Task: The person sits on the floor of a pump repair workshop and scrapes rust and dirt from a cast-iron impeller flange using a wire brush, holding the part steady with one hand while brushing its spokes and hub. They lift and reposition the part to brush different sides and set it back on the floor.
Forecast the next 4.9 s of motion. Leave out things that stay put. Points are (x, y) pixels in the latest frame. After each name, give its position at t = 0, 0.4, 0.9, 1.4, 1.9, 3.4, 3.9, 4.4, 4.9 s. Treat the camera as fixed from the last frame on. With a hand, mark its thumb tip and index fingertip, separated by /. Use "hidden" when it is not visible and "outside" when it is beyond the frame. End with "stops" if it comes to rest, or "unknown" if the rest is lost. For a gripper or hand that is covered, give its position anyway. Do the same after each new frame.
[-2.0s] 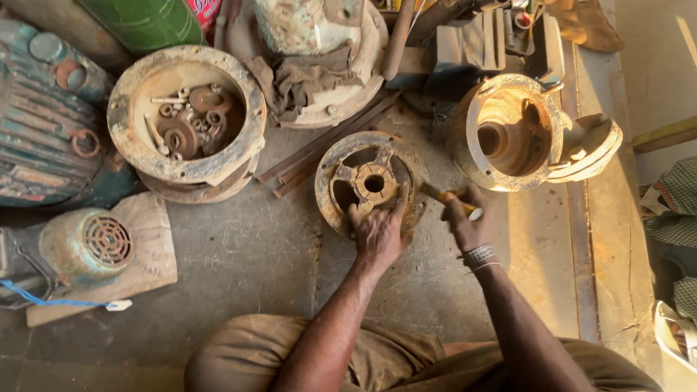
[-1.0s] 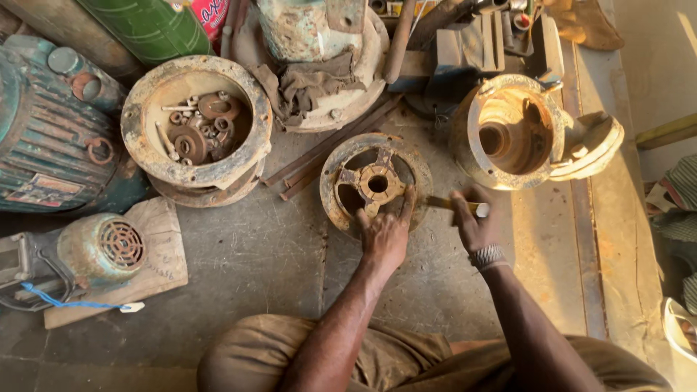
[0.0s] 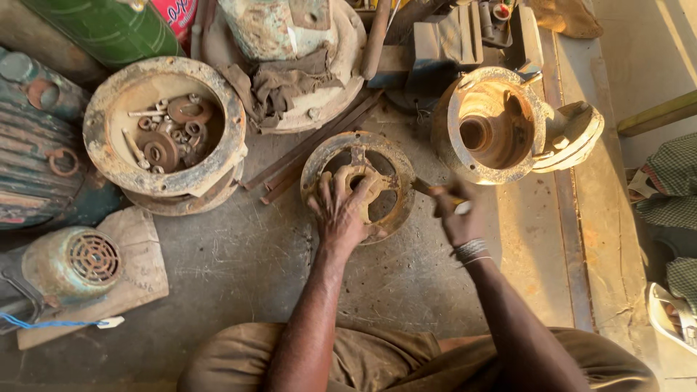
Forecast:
yellow-handled scraping tool: (440, 196) (449, 187) (451, 188) (459, 180) (451, 183) (450, 187) stops
left hand: (383, 241)/(373, 177) (384, 235)/(374, 178) (384, 231)/(371, 178) (391, 229)/(370, 171) (392, 229)/(369, 174) (396, 230)/(371, 174) (389, 234)/(370, 177) stops
right hand: (437, 186)/(439, 194) (443, 183)/(444, 188) (448, 184)/(451, 189) (451, 175)/(456, 182) (447, 179)/(450, 184) (444, 181)/(446, 186) (441, 183)/(442, 186) stops

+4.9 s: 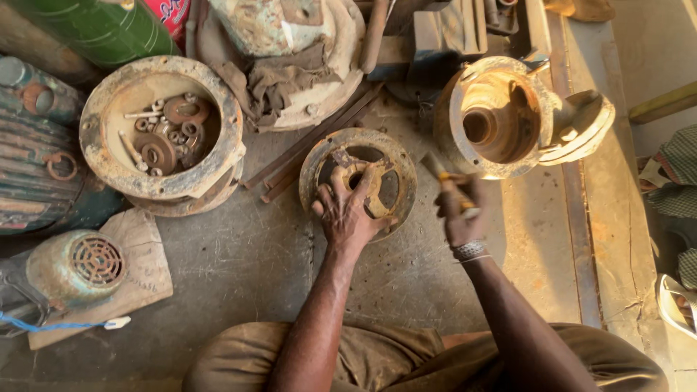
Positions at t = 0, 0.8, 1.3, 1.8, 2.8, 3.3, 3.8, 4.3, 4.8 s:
yellow-handled scraping tool: (450, 185) (439, 190) (437, 192) (431, 191) (432, 195) (435, 191) (438, 183) stops
left hand: (392, 226)/(372, 169) (379, 226)/(371, 172) (375, 228)/(374, 173) (370, 228)/(370, 172) (386, 224)/(364, 168) (390, 224)/(363, 168) (380, 227)/(365, 173) stops

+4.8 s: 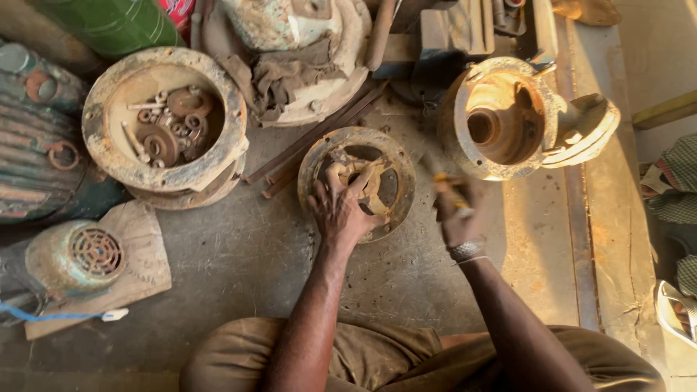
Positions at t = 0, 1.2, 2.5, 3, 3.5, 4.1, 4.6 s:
left hand: (386, 224)/(368, 168) (385, 222)/(362, 161) (386, 213)/(351, 159) (386, 210)/(352, 160) (385, 217)/(366, 165) (384, 211)/(358, 163) (374, 207)/(356, 159)
right hand: (441, 182)/(444, 185) (444, 186)/(444, 180) (434, 186)/(435, 191) (426, 191)/(430, 196) (439, 182)/(441, 190) (435, 185)/(438, 192) (433, 184)/(436, 193)

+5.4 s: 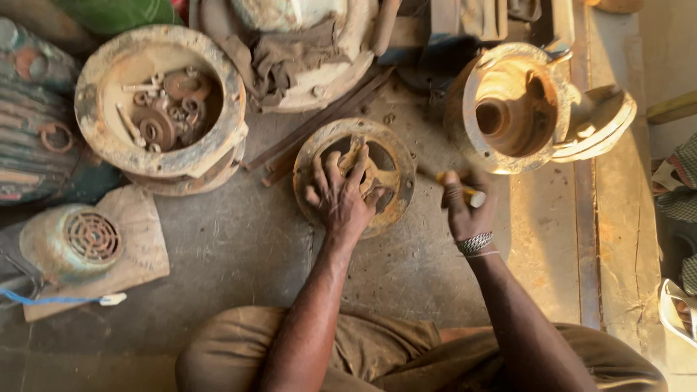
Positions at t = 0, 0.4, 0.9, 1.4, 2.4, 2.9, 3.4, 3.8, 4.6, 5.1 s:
yellow-handled scraping tool: (450, 183) (434, 193) (436, 190) (446, 184) (458, 178) (445, 187) (444, 187) (449, 180) stops
left hand: (384, 194)/(365, 149) (381, 195)/(364, 148) (389, 185)/(364, 149) (392, 189)/(358, 152) (387, 184)/(352, 150) (384, 178)/(347, 149) (383, 180)/(346, 150) stops

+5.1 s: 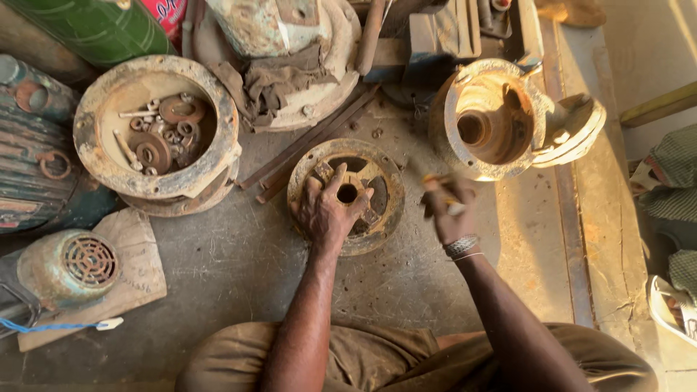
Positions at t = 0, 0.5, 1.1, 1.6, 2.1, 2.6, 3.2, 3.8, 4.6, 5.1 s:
yellow-handled scraping tool: (436, 188) (431, 184) (426, 196) (424, 200) (424, 198) (425, 197) (434, 198) (437, 187) (431, 191) (430, 186)
left hand: (373, 195)/(339, 169) (375, 195)/(342, 168) (372, 193)/(339, 167) (372, 193)/(335, 170) (369, 190)/(332, 178) (356, 185)/(325, 181) (358, 183)/(328, 178) (353, 184)/(321, 178) stops
right hand: (435, 179)/(435, 184) (434, 178)/(433, 186) (426, 185)/(429, 193) (428, 191)/(431, 189) (427, 189)/(431, 190) (429, 184)/(431, 188) (425, 188)/(429, 196) (428, 184)/(431, 191) (431, 183)/(432, 188) (424, 184)/(427, 189)

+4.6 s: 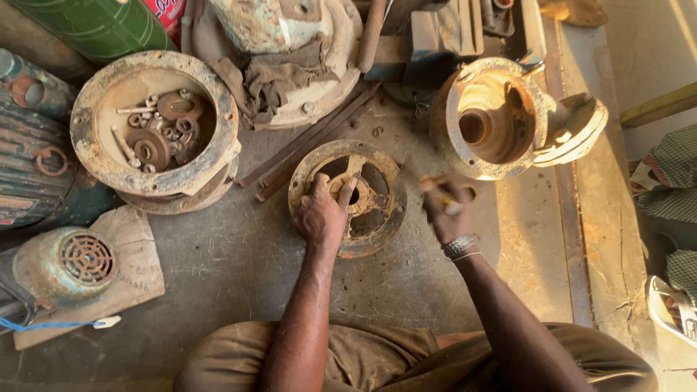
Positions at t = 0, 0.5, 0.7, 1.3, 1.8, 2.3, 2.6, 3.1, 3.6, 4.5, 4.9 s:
yellow-handled scraping tool: (432, 189) (431, 185) (432, 187) (419, 198) (430, 195) (430, 195) (418, 199) (424, 199) (428, 190) (429, 197) (431, 196)
left hand: (353, 183)/(323, 177) (352, 186)/(324, 181) (351, 185)/(321, 180) (354, 196)/(325, 170) (372, 222)/(350, 169) (372, 218)/(350, 167) (374, 213)/(348, 166) stops
right hand: (432, 181)/(433, 187) (425, 183)/(428, 188) (424, 185)/(426, 191) (412, 188)/(418, 196) (429, 182)/(426, 184) (424, 184)/(424, 187) (421, 188)/(419, 193) (421, 185)/(421, 186) (422, 186)/(425, 189) (421, 188)/(423, 193) (428, 184)/(429, 188)

